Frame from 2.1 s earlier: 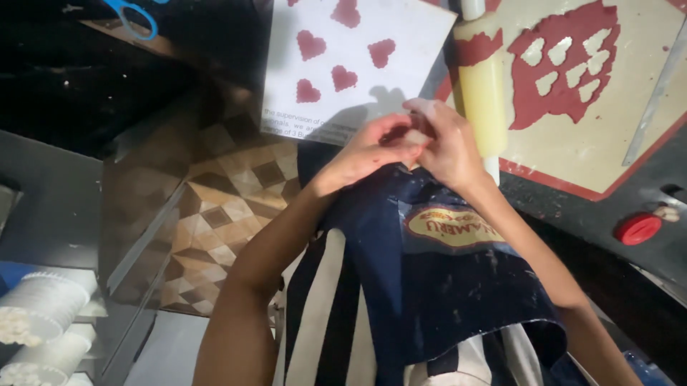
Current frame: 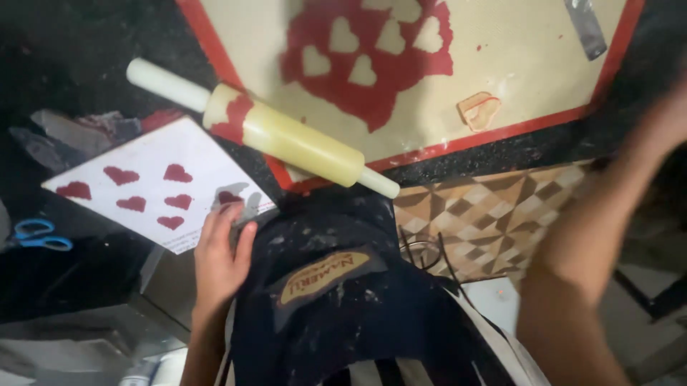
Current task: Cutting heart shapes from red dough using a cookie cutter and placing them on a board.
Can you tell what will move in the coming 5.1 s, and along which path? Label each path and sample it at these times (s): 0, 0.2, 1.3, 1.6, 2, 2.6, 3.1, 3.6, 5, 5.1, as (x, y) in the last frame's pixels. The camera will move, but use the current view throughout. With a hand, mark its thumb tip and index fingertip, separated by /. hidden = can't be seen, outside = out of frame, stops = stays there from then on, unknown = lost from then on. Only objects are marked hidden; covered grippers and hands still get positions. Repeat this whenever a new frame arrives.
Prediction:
small beige heart cutter: hidden (498, 48) (392, 20) (369, 15) (347, 82) (276, 213) (281, 205) (305, 198) (390, 106) (396, 73)
medium red dough heart: (229, 198) (243, 186) stops
left hand: (250, 223)/(239, 203) (254, 220)/(244, 201) (250, 214)/(241, 199) (252, 213)/(243, 198) (264, 215)/(253, 192) (275, 220)/(280, 199) (284, 211)/(286, 189) (277, 202)/(286, 191) (297, 176)/(295, 169) (307, 169)/(301, 155)
right hand: outside/(674, 51) (499, 51)/(529, 32) unknown

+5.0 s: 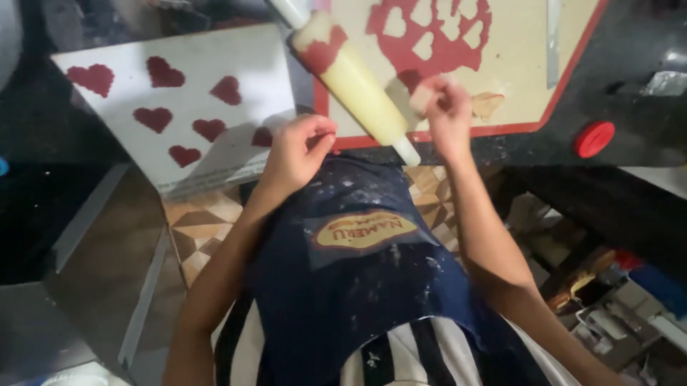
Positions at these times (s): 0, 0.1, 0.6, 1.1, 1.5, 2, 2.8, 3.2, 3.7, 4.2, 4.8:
small beige heart cutter: (422, 99) (431, 74) (426, 43) (435, 41) (443, 39) (378, 125) (357, 117) (359, 112) (387, 98) (445, 74) (422, 127)
left hand: (330, 135)/(331, 127) (335, 134)/(335, 117) (352, 128)/(348, 105) (355, 124)/(350, 112) (363, 130)/(359, 112) (374, 131)/(377, 108) (353, 130)/(354, 99) (312, 103)/(336, 83) (332, 107)/(332, 81) (314, 64)/(310, 49) (415, 133)/(408, 131)
right hand: (424, 97)/(421, 87) (439, 68)/(433, 62) (442, 30)/(448, 10) outside (434, 59)/(445, 27) (380, 146)/(379, 118) (361, 135)/(355, 119) (361, 129)/(363, 116) (383, 118)/(388, 107) (468, 76)/(441, 74) (421, 130)/(428, 107)

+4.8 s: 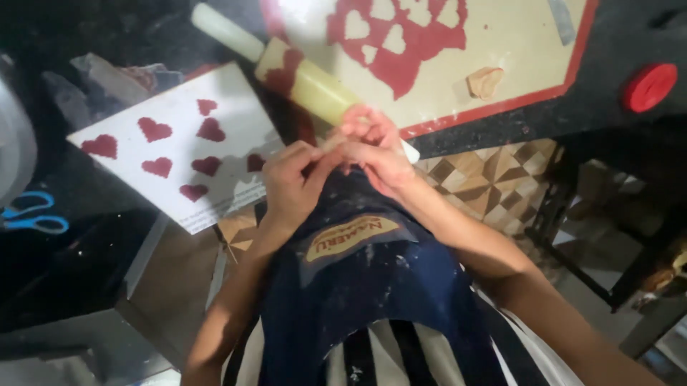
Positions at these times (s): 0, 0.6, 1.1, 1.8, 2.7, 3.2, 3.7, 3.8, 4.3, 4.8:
small beige heart cutter: (341, 145) (408, 68) (402, 85) (392, 112) (335, 158) (347, 149) (427, 61) (424, 46) (409, 38) (409, 35)
left hand: (334, 153)/(326, 153) (342, 156)/(333, 155) (338, 153)/(333, 150) (335, 160)/(333, 140) (322, 168)/(334, 138) (298, 148)/(306, 134) (265, 130)/(270, 117) (268, 126)/(269, 112) (282, 123)/(278, 108) (292, 119)/(286, 104)
right hand: (346, 147)/(347, 122) (401, 78)/(411, 50) unknown

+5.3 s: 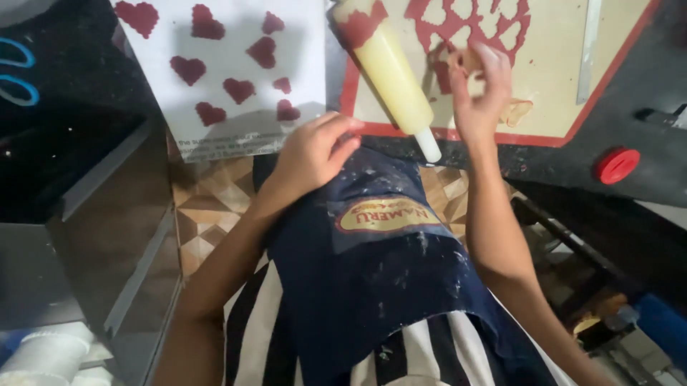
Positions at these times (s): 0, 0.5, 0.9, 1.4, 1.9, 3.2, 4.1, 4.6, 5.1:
small beige heart cutter: (464, 61) (373, 130) (332, 127) (321, 124) (399, 123) (481, 6) hidden hidden hidden
left hand: (355, 141)/(358, 122) (357, 129)/(373, 114) (321, 133)/(332, 105) (297, 125)/(309, 100) (262, 80)/(255, 60) (310, 95)/(309, 71) (311, 98)/(310, 75) (310, 101)/(310, 75) (317, 112)/(318, 88)
right hand: (452, 74)/(469, 47) (366, 147)/(372, 132) (321, 148)/(325, 131) (310, 145)/(309, 128) (382, 125)/(406, 107) outside/(483, 1) outside/(479, 3) (507, 22)/(508, 31) unknown

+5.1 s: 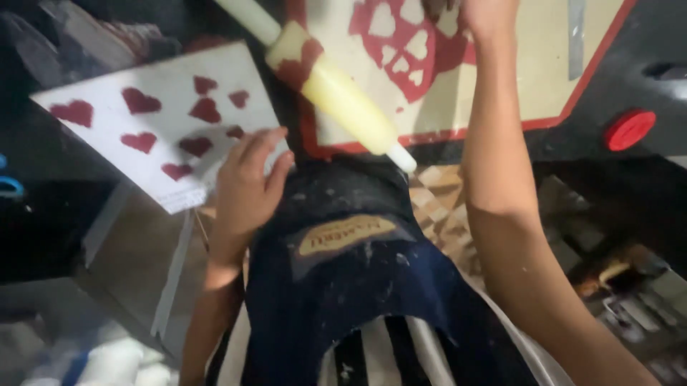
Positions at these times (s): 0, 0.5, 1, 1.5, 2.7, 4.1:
small beige heart cutter: hidden (365, 83) (294, 201) (289, 197) (330, 171) hidden
left hand: (289, 158)/(284, 135) (301, 165)/(303, 140) (286, 203)/(300, 184) (289, 212)/(293, 184) (107, 131)/(148, 106) (277, 150)/(273, 130)

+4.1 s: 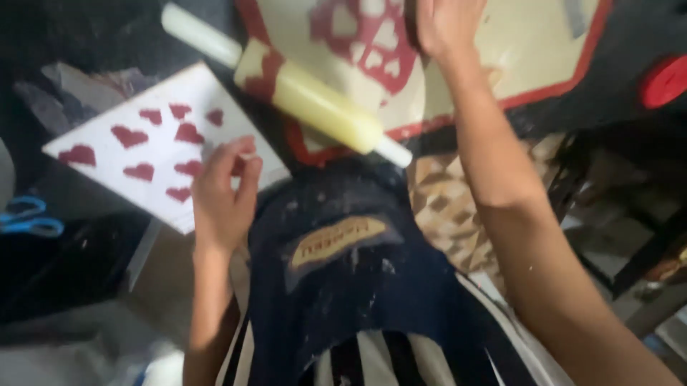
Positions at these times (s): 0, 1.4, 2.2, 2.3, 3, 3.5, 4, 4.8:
small beige heart cutter: hidden (292, 215) (318, 182) (330, 177) (381, 53) (363, 0) (327, 34) (332, 35)
small red dough heart: hidden hidden (176, 175) (140, 167) stops
left hand: (256, 160)/(249, 141) (306, 205)/(309, 177) (159, 158)/(172, 142) (147, 170)/(146, 154) (169, 166)/(166, 163) (206, 171)/(202, 163) (215, 166)/(209, 157) (217, 168)/(211, 159)
right hand: outside (301, 196)/(294, 177) (341, 166)/(332, 158) (349, 159)/(341, 151) (397, 43)/(396, 33) outside (343, 23)/(337, 28) (347, 27)/(343, 26)

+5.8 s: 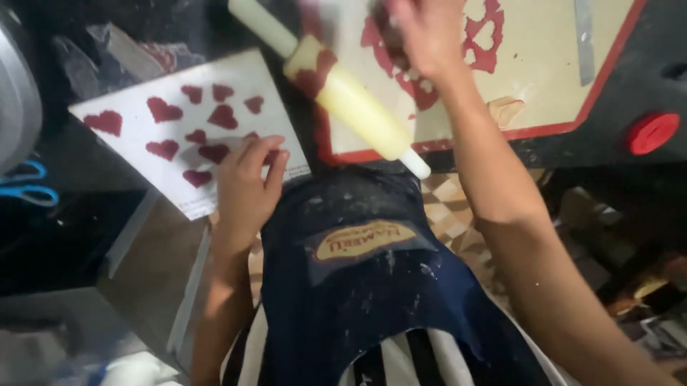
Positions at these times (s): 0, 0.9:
small beige heart cutter: (391, 94) (334, 191)
left hand: (284, 148)/(279, 138) (328, 202)/(339, 178)

